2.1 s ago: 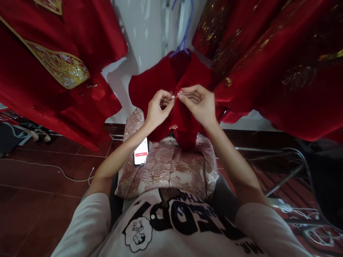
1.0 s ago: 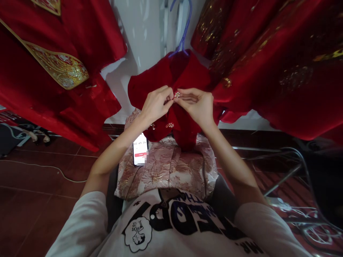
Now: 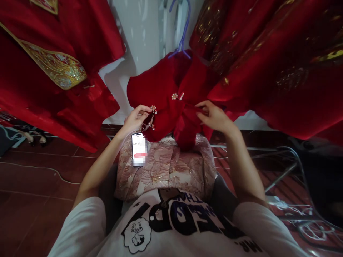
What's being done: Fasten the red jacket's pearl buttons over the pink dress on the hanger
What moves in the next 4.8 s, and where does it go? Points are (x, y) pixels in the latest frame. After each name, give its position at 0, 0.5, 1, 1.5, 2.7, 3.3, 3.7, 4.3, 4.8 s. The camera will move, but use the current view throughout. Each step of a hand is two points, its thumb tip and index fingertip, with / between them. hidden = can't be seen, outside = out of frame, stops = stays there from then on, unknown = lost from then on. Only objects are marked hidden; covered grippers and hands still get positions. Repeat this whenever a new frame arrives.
left hand: (146, 114)/(150, 112) (155, 120)/(160, 112) (151, 115)/(155, 112) (153, 116)/(155, 113) (151, 115)/(154, 109) (150, 114)/(152, 111) (151, 116)/(151, 115) (150, 134)/(152, 128) (152, 134)/(157, 130)
right hand: (196, 114)/(194, 107) (179, 119)/(176, 114) (162, 123)/(159, 120) (156, 129)/(151, 114) (157, 125)/(151, 114) (155, 128)/(150, 115) (160, 124)/(155, 116) (168, 134)/(167, 131) (167, 131)/(167, 130)

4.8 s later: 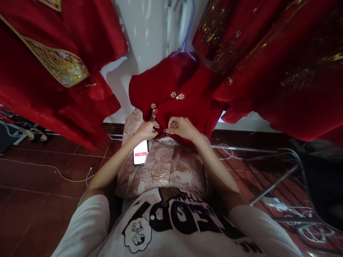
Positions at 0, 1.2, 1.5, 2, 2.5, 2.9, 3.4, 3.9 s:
left hand: (153, 133)/(159, 129) (154, 129)/(156, 127) (156, 129)/(158, 128) (157, 126)/(158, 124) (150, 104)/(155, 108) (153, 107)/(154, 112) (160, 106)/(164, 114) (177, 101)/(180, 96)
right hand: (168, 130)/(169, 129) (168, 121)/(164, 120) (170, 118)/(167, 118) (162, 127)/(163, 122) (162, 127)/(163, 122) (164, 125)/(164, 122) (170, 120)/(171, 119) (181, 111)/(183, 110)

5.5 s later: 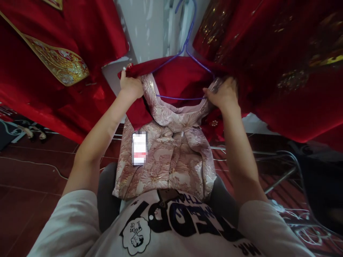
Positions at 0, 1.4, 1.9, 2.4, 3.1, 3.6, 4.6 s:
red jacket with pearl buttons: (180, 80) (182, 104) stops
left hand: (150, 88)/(148, 86) (137, 98)/(135, 102) (166, 107)/(168, 107) (169, 113)/(172, 114) (170, 114)/(170, 115) (170, 116)/(171, 115) (123, 89)/(125, 93)
right hand: (205, 92)/(223, 80) (219, 110)/(220, 108) (224, 100)/(224, 97) (240, 101)/(240, 100) (244, 103)/(243, 100) (243, 97)/(242, 94) (218, 75)/(216, 79)

